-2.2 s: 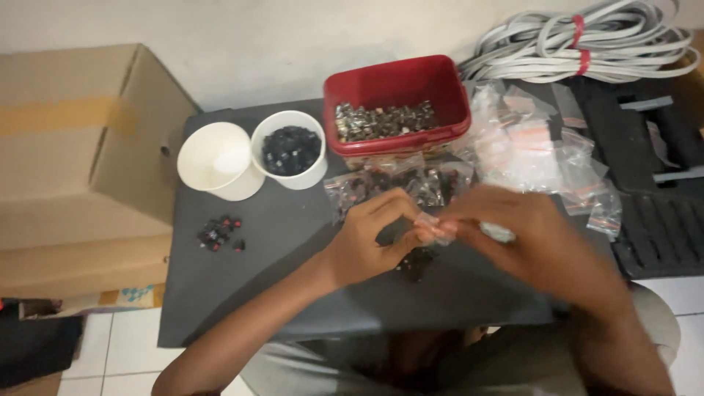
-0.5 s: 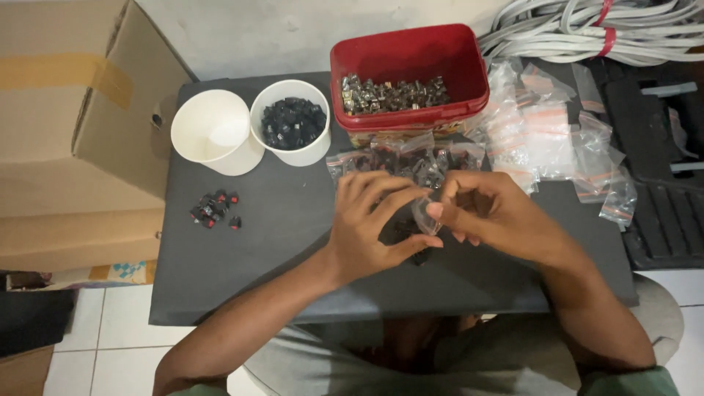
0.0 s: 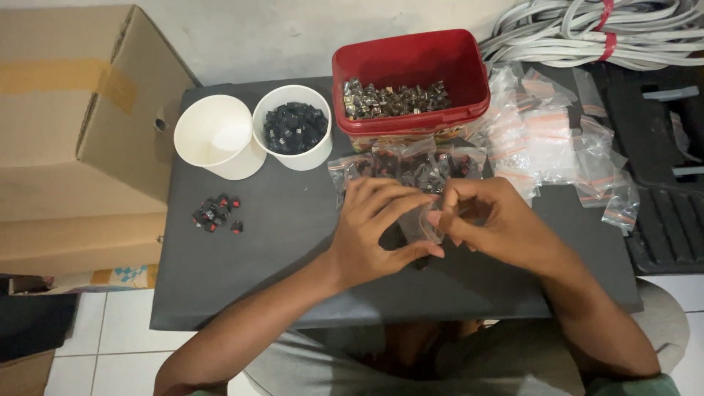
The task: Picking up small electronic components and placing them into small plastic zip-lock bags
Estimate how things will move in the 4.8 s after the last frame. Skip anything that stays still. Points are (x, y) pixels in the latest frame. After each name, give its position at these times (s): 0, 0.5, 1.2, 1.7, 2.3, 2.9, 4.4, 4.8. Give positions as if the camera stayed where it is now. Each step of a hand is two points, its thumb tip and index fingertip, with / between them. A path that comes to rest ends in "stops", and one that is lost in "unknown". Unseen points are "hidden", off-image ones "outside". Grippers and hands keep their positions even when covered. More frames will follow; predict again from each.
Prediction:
small clear zip-lock bag: (421, 224) (418, 221) (420, 223) (423, 223) (419, 221) (420, 221) (416, 218) (440, 218)
left hand: (445, 250)/(435, 199) (437, 244)/(432, 197) (435, 251)/(429, 205) (439, 249)/(430, 206) (437, 246)/(427, 201) (438, 246)/(427, 203) (434, 239)/(424, 198) (464, 243)/(452, 195)
right hand: (431, 219)/(447, 233) (441, 221)/(439, 220) (463, 202)/(445, 190) (432, 231)/(431, 214) (417, 240)/(414, 234) (422, 238)/(424, 239) (418, 257)/(426, 245) (429, 247)/(420, 238)

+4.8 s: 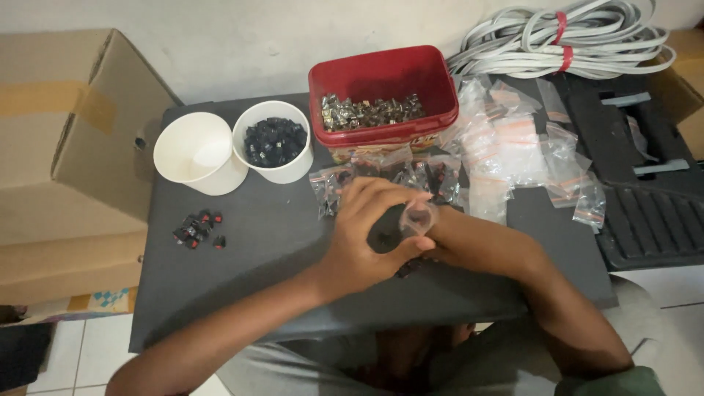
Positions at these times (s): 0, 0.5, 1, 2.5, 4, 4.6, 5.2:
small clear zip-lock bag: (417, 220) (403, 215) (404, 219) (394, 226) (398, 221) (402, 224) (392, 223)
small black and red switch: hidden hidden hidden hidden (431, 214) (407, 206) hidden
left hand: (441, 242)/(427, 197) (415, 233)/(413, 199) (416, 241)/(412, 201) (403, 252)/(402, 211) (408, 246)/(406, 205) (413, 248)/(405, 205) (412, 241)/(404, 203)
right hand: (412, 252)/(404, 243) (441, 244)/(429, 249) (422, 180)/(411, 169) (409, 214)/(405, 215) (430, 230)/(432, 222) (409, 225)/(410, 204) (390, 274)/(405, 262)

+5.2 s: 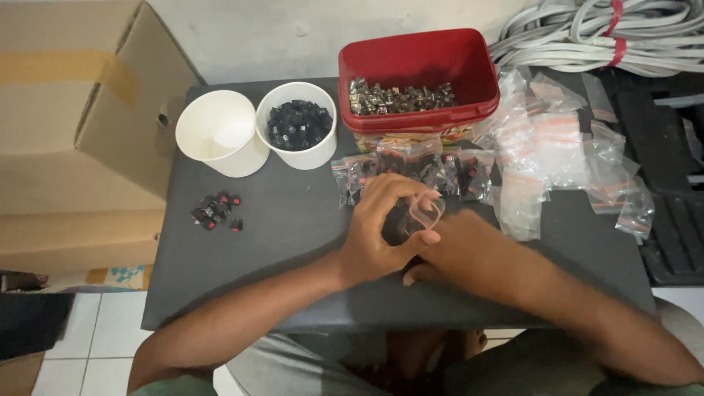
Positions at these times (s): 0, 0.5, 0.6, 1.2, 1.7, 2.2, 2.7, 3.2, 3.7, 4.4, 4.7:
small clear zip-lock bag: (424, 215) (428, 213) (429, 213) (434, 212) (431, 208) (430, 210) (423, 212) (430, 201) stops
small black and red switch: hidden hidden hidden (445, 259) (445, 259) hidden hidden hidden hidden hidden (446, 192)
small black and red switch: hidden hidden hidden hidden hidden hidden hidden (459, 176) (444, 190) hidden hidden
left hand: (446, 234)/(437, 194) (447, 235)/(438, 192) (447, 236)/(439, 193) (447, 236)/(441, 201) (444, 232)/(440, 193) (449, 235)/(440, 191) (442, 236)/(437, 190) (447, 227)/(438, 180) (446, 229)/(439, 179) (446, 231)/(435, 190) (445, 230)/(436, 187)
right hand: (413, 270)/(430, 258) (433, 252)/(446, 257) (443, 251)/(453, 254) (455, 203)/(448, 180) (460, 214)/(462, 226) (431, 253)/(440, 252) (421, 268)/(428, 271) (471, 190)/(450, 161) (460, 206)/(440, 176) (454, 204)/(433, 189) (441, 215)/(443, 181)

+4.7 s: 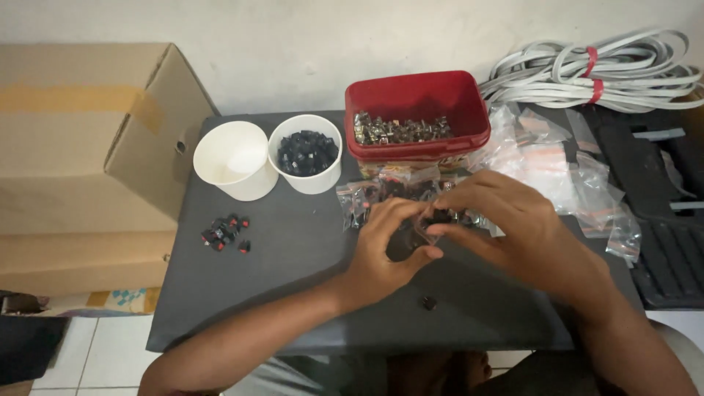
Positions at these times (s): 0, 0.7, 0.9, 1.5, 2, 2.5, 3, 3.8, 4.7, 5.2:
small clear zip-lock bag: (427, 228) (420, 230) (424, 235) (419, 239) (413, 224) (417, 232) (421, 233) (419, 235) (423, 218) (423, 209)
left hand: (440, 252)/(431, 213) (428, 241)/(434, 203) (417, 240)/(440, 198) (403, 221)/(409, 247) (396, 213)/(399, 235) (406, 224)/(430, 187) (409, 228)/(428, 215) (403, 227)/(439, 206) (419, 222)/(422, 208) (407, 212)/(415, 198)
right hand: (436, 239)/(437, 207) (441, 240)/(421, 226) (445, 237)/(419, 224) (430, 255)/(402, 223) (426, 239)/(407, 208) (429, 243)/(407, 229) (428, 252)/(418, 239) (429, 253)/(408, 238) (438, 226)/(434, 196) (425, 228)/(427, 196)

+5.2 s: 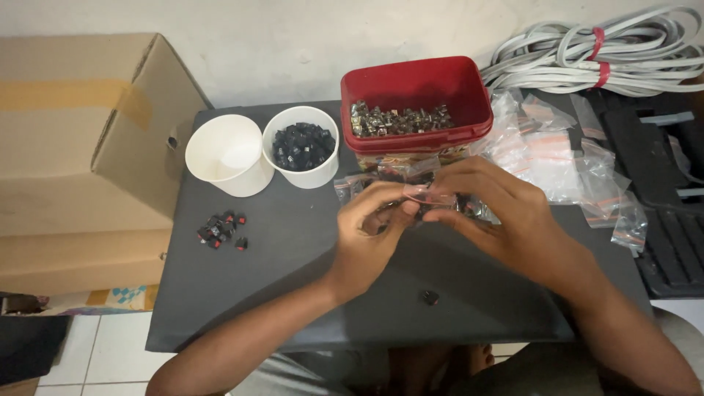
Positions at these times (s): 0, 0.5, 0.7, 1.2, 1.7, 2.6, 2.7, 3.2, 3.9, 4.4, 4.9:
small clear zip-lock bag: (427, 205) (419, 213) (420, 225) (421, 197) (424, 202) (443, 230) (444, 231) (435, 215) (431, 204) (431, 218) (433, 214)
left hand: (410, 208)/(419, 193) (412, 206)/(420, 191) (417, 209)/(425, 201) (422, 208)/(425, 192) (417, 206)/(418, 196) (431, 227)/(431, 223) (435, 230)/(434, 226) (433, 212)/(432, 209) (416, 202)/(418, 200) (426, 213)/(423, 206) (419, 210)/(412, 214)
right hand: (429, 225)/(432, 191) (441, 209)/(408, 198) (435, 211)/(411, 205) (436, 200)/(434, 184) (443, 209)/(437, 189) (462, 238)/(456, 227) (461, 236)/(452, 230) (449, 218)/(444, 214) (450, 203)/(445, 199) (435, 210)/(435, 205) (457, 212)/(450, 205)

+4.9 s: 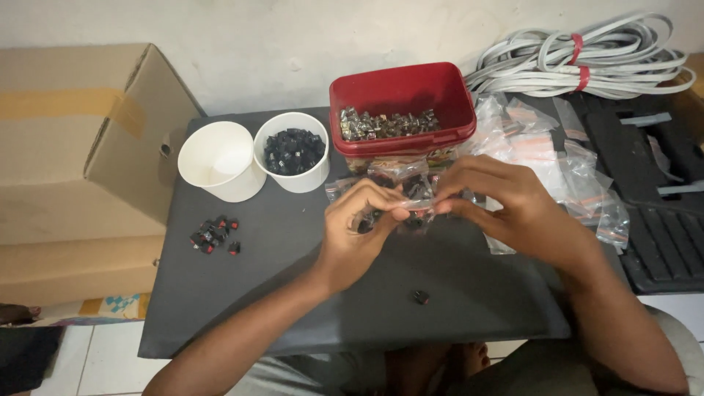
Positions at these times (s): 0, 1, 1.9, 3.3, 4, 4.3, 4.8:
small clear zip-lock bag: (418, 215) (423, 213) (406, 263) (475, 163) (465, 169) stops
left hand: (404, 211)/(398, 215) (431, 234)/(426, 206) (390, 257)/(389, 277) (469, 202)/(459, 166) (457, 222)/(471, 188) (459, 214)/(468, 186) (459, 211)/(466, 185)
right hand: (441, 212)/(435, 206) (430, 202)/(428, 200) (424, 259)/(420, 230) (483, 205)/(495, 171) (476, 204)/(476, 184) (476, 201)/(469, 188) (476, 199)/(470, 193)

